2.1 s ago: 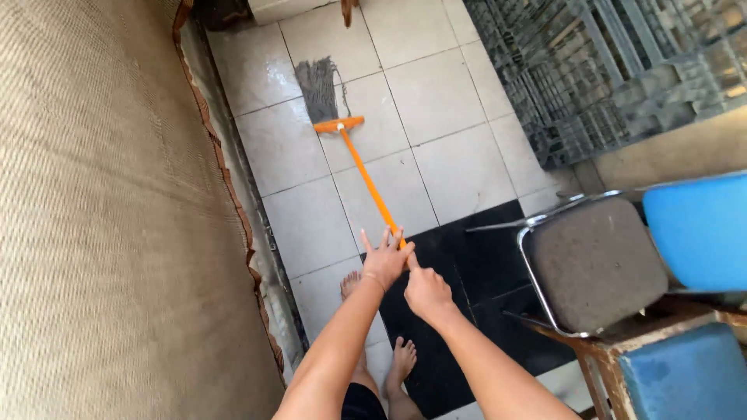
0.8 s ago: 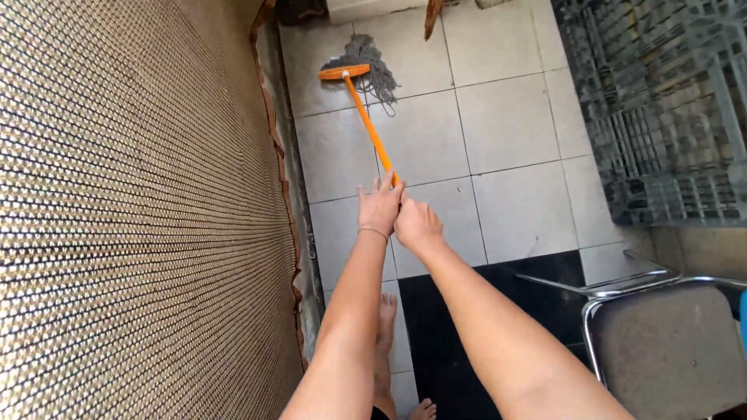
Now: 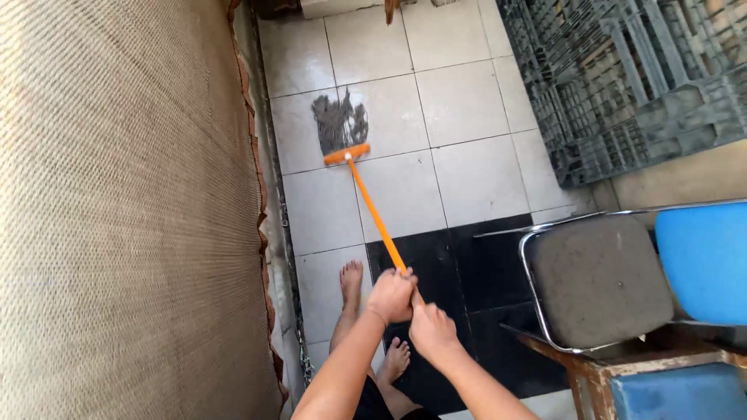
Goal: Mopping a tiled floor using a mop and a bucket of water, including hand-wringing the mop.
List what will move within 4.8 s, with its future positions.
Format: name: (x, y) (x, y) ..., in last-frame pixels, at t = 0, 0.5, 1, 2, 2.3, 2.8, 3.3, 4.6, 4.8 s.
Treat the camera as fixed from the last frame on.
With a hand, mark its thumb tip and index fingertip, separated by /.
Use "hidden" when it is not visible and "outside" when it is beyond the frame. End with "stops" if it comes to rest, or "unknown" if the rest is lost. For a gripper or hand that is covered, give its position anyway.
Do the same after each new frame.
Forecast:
orange mop with grey strings: (371, 208) (352, 199) (299, 64) (337, 194) (317, 162) (302, 44) (360, 95) (423, 45) (438, 73)
left hand: (415, 297)/(413, 282) (392, 283)/(396, 269) (326, 137)/(333, 124) (376, 273)/(376, 269) (350, 238)/(356, 235) (322, 103)/(333, 99) (376, 176)/(390, 168) (436, 136)/(443, 110) (453, 165)/(459, 148)
right hand: (420, 317)/(413, 282) (399, 307)/(395, 273) (321, 125)/(329, 123) (377, 301)/(376, 269) (354, 248)/(354, 232) (325, 103)/(327, 102) (383, 179)/(385, 178) (445, 93)/(445, 110) (470, 133)/(469, 135)

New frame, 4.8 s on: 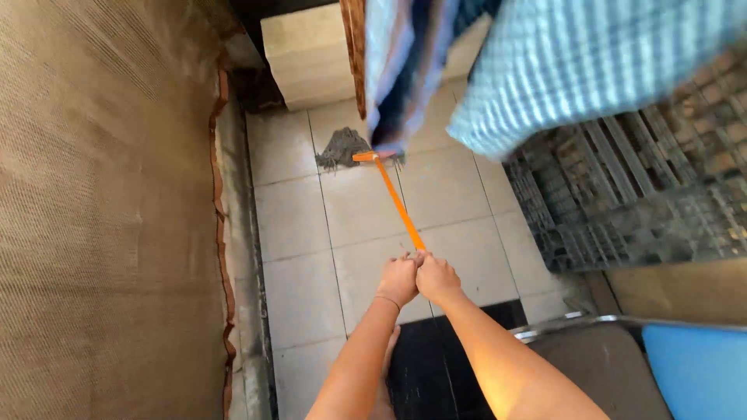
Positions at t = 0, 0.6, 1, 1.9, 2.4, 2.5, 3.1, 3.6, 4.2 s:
orange mop with grey strings: (394, 196) (445, 310) (421, 217) (538, 252) (542, 271) (531, 245) (507, 157) (565, 262) (534, 164)
left hand: (418, 282)/(424, 263) outside (436, 305)/(439, 294) (566, 348)/(567, 335) (581, 372)/(574, 374) (559, 338)/(552, 340) (514, 235)/(517, 231) (595, 372)/(587, 368) (546, 248)/(547, 238)
right hand: (423, 267)/(426, 262) outside/(505, 408) (454, 290)/(452, 288) (592, 353)/(585, 347) (602, 379)/(590, 385) (586, 345)/(566, 344) (544, 212)/(534, 223) (629, 377)/(613, 366) (575, 226)/(568, 227)

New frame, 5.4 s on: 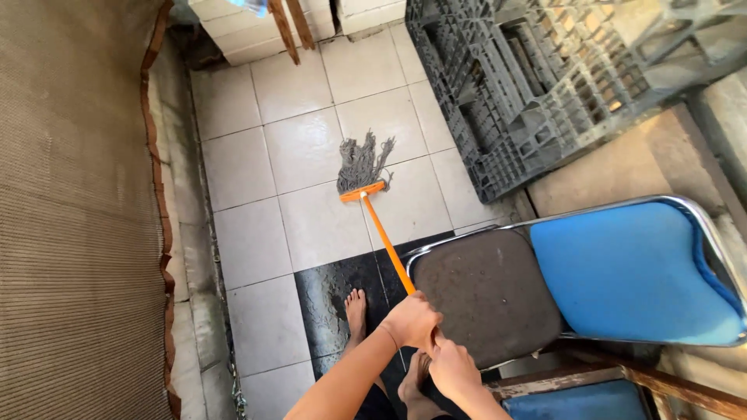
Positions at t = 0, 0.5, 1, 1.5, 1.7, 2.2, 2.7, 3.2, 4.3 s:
orange mop with grey strings: (384, 237) (346, 191) (318, 106) (332, 200) (335, 259) (292, 225) (238, 132) (226, 255) (175, 139)
left hand: (444, 347)/(421, 329) (386, 307)/(376, 296) (344, 185)/(346, 172) (364, 304)/(368, 287) (370, 394)/(370, 370) (331, 334)/(329, 314) (280, 211)/(279, 198) (260, 360)/(260, 349) (215, 205)/(220, 196)
right hand: (435, 347)/(431, 330) (379, 310)/(378, 308) (335, 167)/(338, 164) (351, 307)/(354, 302) (366, 396)/(369, 372) (322, 342)/(327, 319) (249, 202)/(260, 193) (244, 367)/(256, 347) (184, 210)/(198, 199)

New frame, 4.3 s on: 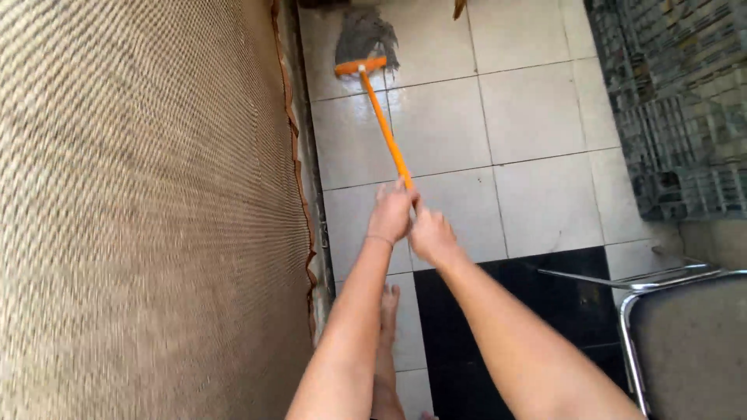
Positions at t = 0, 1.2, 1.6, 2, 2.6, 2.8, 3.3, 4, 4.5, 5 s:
orange mop with grey strings: (383, 121) (347, 126) (351, 125) (418, 272) (423, 334) (405, 279) (403, 270) outside (488, 311) (557, 231)
left hand: (408, 210)/(417, 199) (374, 217)/(378, 203) (386, 213)/(391, 205) (459, 373)/(463, 370) outside (438, 354)/(443, 337) (440, 351)/(450, 342) outside (500, 402)/(500, 384) (569, 336)/(571, 332)
right hand: (416, 228)/(417, 209) (379, 210)/(375, 211) (387, 221)/(384, 213) (473, 410)/(463, 392) outside (448, 375)/(446, 363) (455, 401)/(458, 361) outside outside/(514, 407) (587, 350)/(588, 337)

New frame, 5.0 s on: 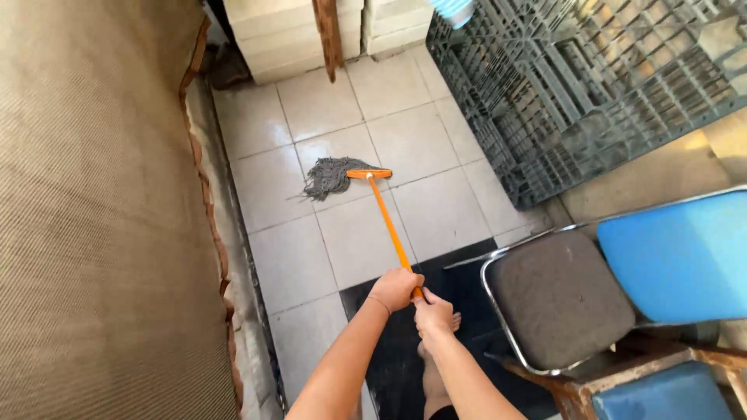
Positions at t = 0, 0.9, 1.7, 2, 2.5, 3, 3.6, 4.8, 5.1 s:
orange mop with grey strings: (385, 215) (462, 63) (465, 63) (473, 75) (457, 36) (451, 39) (459, 43) (410, 45) (465, 36)
left hand: (412, 294)/(415, 290) (471, 141)/(475, 138) (483, 142)/(483, 137) (493, 156)/(499, 151) (473, 107)/(478, 97) (470, 114)/(468, 105) (477, 112)/(486, 110) (453, 94)/(450, 89) (496, 98)/(498, 91)
right hand: (419, 297)/(424, 290) (490, 113)/(486, 119) (502, 120)/(495, 124) (506, 150)/(500, 146) (490, 78)/(485, 79) (489, 88)/(482, 95) (499, 91)/(498, 94) (452, 94)/(449, 94) (502, 87)/(500, 89)

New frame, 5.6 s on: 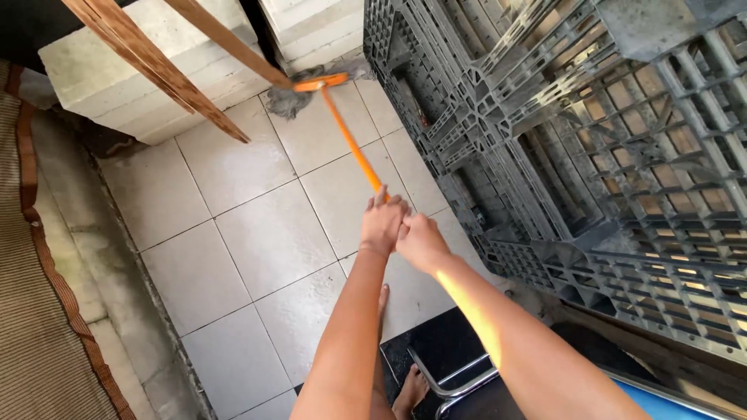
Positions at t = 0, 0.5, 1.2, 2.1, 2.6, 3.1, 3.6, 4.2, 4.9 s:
orange mop with grey strings: (347, 133) (232, 210) (404, 272) outside outside outside outside outside outside
left hand: (405, 212)/(402, 212) (316, 252)/(317, 251) (460, 369)/(462, 354) outside outside outside outside outside outside
right hand: (403, 227)/(400, 235) (313, 262)/(315, 255) (468, 395)/(464, 377) outside outside outside outside outside outside

